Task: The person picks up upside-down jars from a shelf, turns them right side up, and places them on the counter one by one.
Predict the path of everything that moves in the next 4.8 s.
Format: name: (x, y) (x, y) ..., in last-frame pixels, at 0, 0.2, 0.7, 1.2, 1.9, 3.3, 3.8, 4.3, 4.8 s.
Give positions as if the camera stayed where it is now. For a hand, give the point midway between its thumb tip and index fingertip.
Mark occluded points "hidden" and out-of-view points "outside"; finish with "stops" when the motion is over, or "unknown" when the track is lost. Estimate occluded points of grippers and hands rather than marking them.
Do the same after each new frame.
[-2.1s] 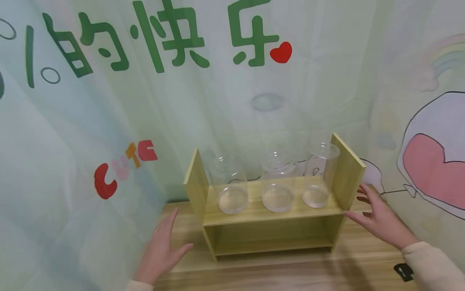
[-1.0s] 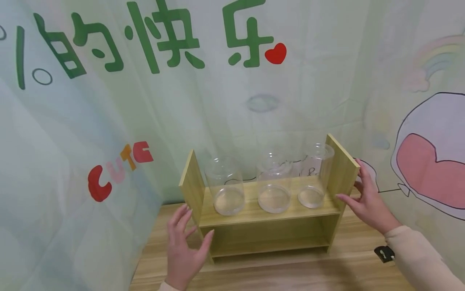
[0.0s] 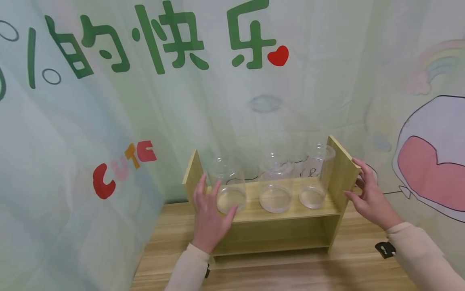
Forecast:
clear plastic jar with lid: (227, 184) (227, 184) (227, 184) (227, 184) (229, 185) (234, 201) (238, 209) (246, 219) (254, 225)
left hand: (220, 193) (221, 189) (223, 179) (224, 175) (224, 178) (218, 194) (216, 203) (221, 212) (226, 218)
right hand: (338, 176) (338, 176) (338, 175) (338, 175) (338, 175) (339, 173) (339, 173) (340, 175) (351, 181)

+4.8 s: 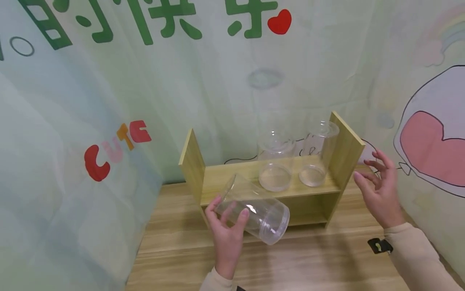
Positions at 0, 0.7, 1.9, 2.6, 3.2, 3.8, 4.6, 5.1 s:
clear plastic jar with lid: (254, 209) (263, 219) (265, 224) (268, 226) (271, 229) (274, 229) (278, 227) (283, 223)
left hand: (225, 203) (232, 210) (234, 221) (236, 224) (239, 226) (241, 227) (244, 221) (242, 219)
right hand: (354, 163) (330, 205) (297, 224) (294, 227) (291, 229) (291, 231) (295, 230) (300, 223)

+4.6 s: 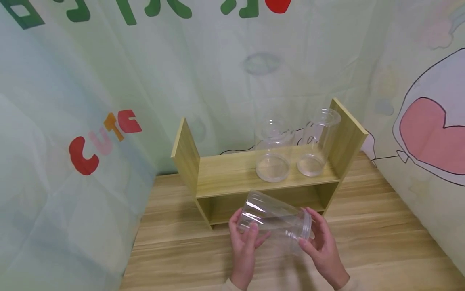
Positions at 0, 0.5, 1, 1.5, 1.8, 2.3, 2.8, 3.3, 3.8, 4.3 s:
clear plastic jar with lid: (276, 220) (281, 216) (285, 218) (286, 223) (286, 224) (287, 228) (288, 232) (292, 233) (298, 235) (309, 239)
left hand: (241, 215) (239, 213) (231, 212) (212, 204) (204, 199) (192, 190) (182, 185) (176, 178) (175, 168) (175, 166)
right hand: (293, 222) (298, 216) (303, 214) (305, 216) (305, 218) (303, 222) (301, 224) (299, 227) (300, 229) (304, 226)

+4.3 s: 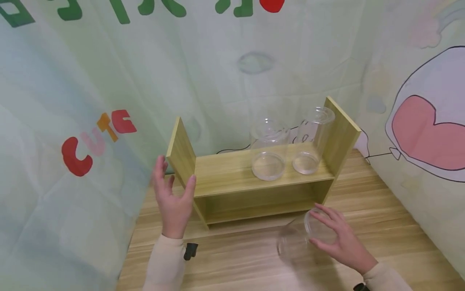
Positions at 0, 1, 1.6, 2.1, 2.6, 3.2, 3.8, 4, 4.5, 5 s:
clear plastic jar with lid: (305, 236) (316, 237) (317, 235) (318, 235) (319, 235) (320, 240) stops
right hand: (300, 224) (305, 223) (304, 223) (302, 224) (302, 225) (298, 207) (277, 180) (272, 171) (262, 157) (257, 149)

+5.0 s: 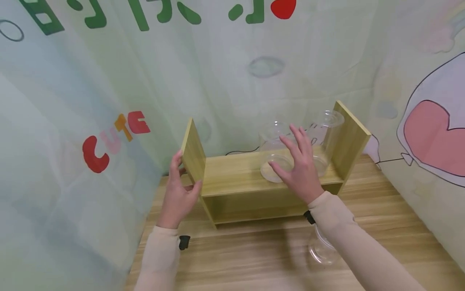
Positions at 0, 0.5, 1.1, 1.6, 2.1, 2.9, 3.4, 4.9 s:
clear plastic jar with lid: (278, 151) (278, 151) (277, 151) (275, 152) (274, 156) (272, 167) (272, 174) (271, 202)
left hand: (185, 165) (185, 165) (185, 165) (185, 165) (185, 165) (183, 167) (182, 167) (206, 199)
right hand: (266, 150) (264, 147) (263, 149) (262, 152) (267, 153) (279, 160) (283, 166) (288, 188)

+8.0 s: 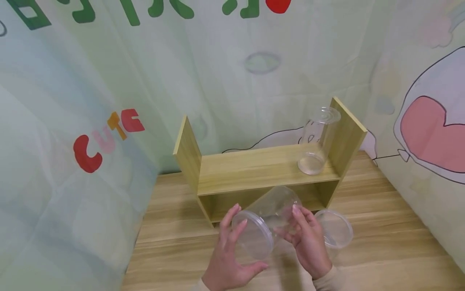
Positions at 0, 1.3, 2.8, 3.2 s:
clear plastic jar with lid: (266, 221) (266, 228) (252, 227) (246, 229)
left hand: (248, 242) (251, 240) (239, 236) (237, 236)

